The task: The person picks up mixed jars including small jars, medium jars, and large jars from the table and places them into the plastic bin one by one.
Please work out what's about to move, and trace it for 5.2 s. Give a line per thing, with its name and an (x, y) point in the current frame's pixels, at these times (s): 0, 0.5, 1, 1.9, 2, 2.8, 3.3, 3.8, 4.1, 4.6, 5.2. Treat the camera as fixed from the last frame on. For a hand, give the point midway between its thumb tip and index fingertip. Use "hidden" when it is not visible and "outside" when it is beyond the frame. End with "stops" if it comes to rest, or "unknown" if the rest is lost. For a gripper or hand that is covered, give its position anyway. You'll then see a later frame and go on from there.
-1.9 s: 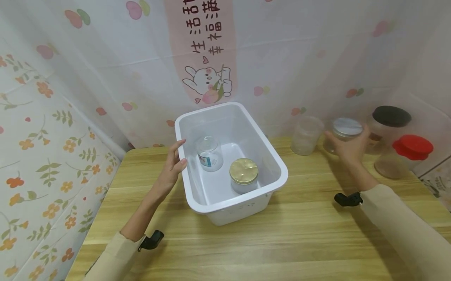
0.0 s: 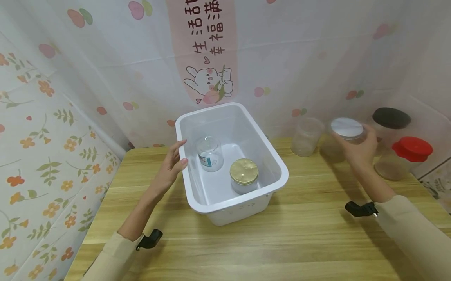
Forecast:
clear jar with silver lid: (342, 138) (340, 137) (339, 138) (343, 132) (343, 130) (344, 112) (331, 106) (314, 106) (305, 105) (293, 104) (278, 103)
right hand: (350, 128) (350, 127) (349, 128) (353, 120) (351, 119) (351, 101) (334, 97) (316, 99) (306, 99) (291, 101) (275, 98)

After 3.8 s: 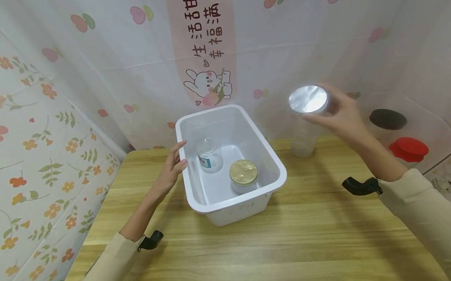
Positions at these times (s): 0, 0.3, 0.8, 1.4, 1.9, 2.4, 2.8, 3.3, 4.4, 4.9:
clear jar with silver lid: (311, 108) (303, 106) (291, 106) (276, 105) (264, 102) (252, 104) (244, 107) (236, 114) (215, 183) (215, 183)
right hand: (313, 101) (303, 101) (288, 102) (273, 100) (260, 99) (247, 103) (238, 106) (230, 112) (281, 108) (303, 114)

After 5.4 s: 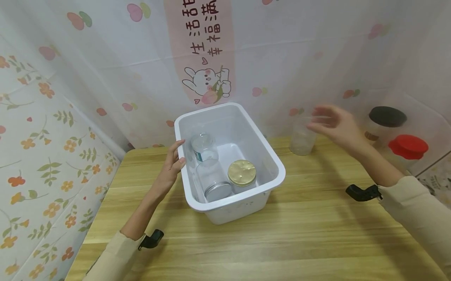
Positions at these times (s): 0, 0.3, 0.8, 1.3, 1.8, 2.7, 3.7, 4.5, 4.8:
frosted jar with translucent lid: (304, 136) (304, 136) (304, 136) (304, 136) (304, 136) (302, 135) (304, 134) (304, 128) (302, 127)
right hand: (316, 117) (320, 118) (324, 119) (326, 120) (320, 122) (315, 125) (315, 125) (315, 119) (314, 117)

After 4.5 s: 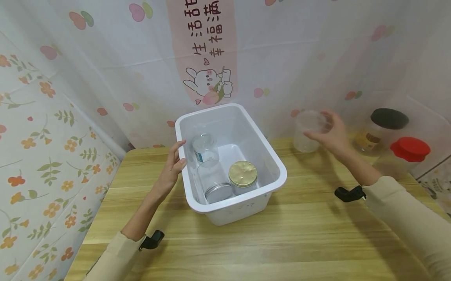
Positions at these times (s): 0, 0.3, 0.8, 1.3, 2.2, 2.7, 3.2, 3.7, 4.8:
frosted jar with translucent lid: (309, 131) (307, 130) (305, 127) (303, 124) (296, 117) (293, 115) (289, 112) (285, 112) (275, 109)
right hand: (317, 121) (316, 119) (313, 116) (311, 113) (303, 107) (298, 106) (292, 106) (288, 107) (276, 103)

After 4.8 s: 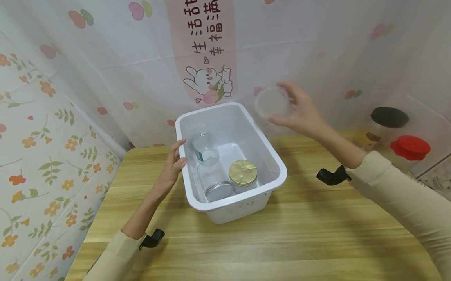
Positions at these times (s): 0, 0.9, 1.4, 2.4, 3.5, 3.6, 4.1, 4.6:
frosted jar with translucent lid: (275, 108) (264, 101) (259, 99) (252, 96) (239, 108) (238, 108) (234, 112) (231, 121)
right hand: (276, 102) (265, 96) (261, 94) (253, 91) (239, 104) (238, 105) (234, 110) (230, 119)

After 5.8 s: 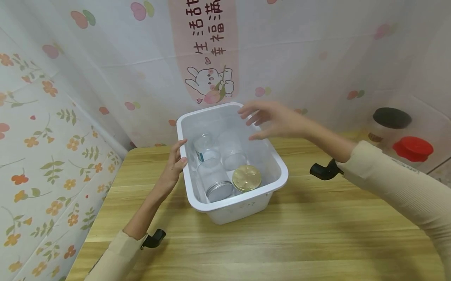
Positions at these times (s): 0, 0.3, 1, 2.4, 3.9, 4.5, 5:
right hand: (248, 127) (259, 125) (281, 127) (312, 135) (360, 135) (382, 130) (410, 127)

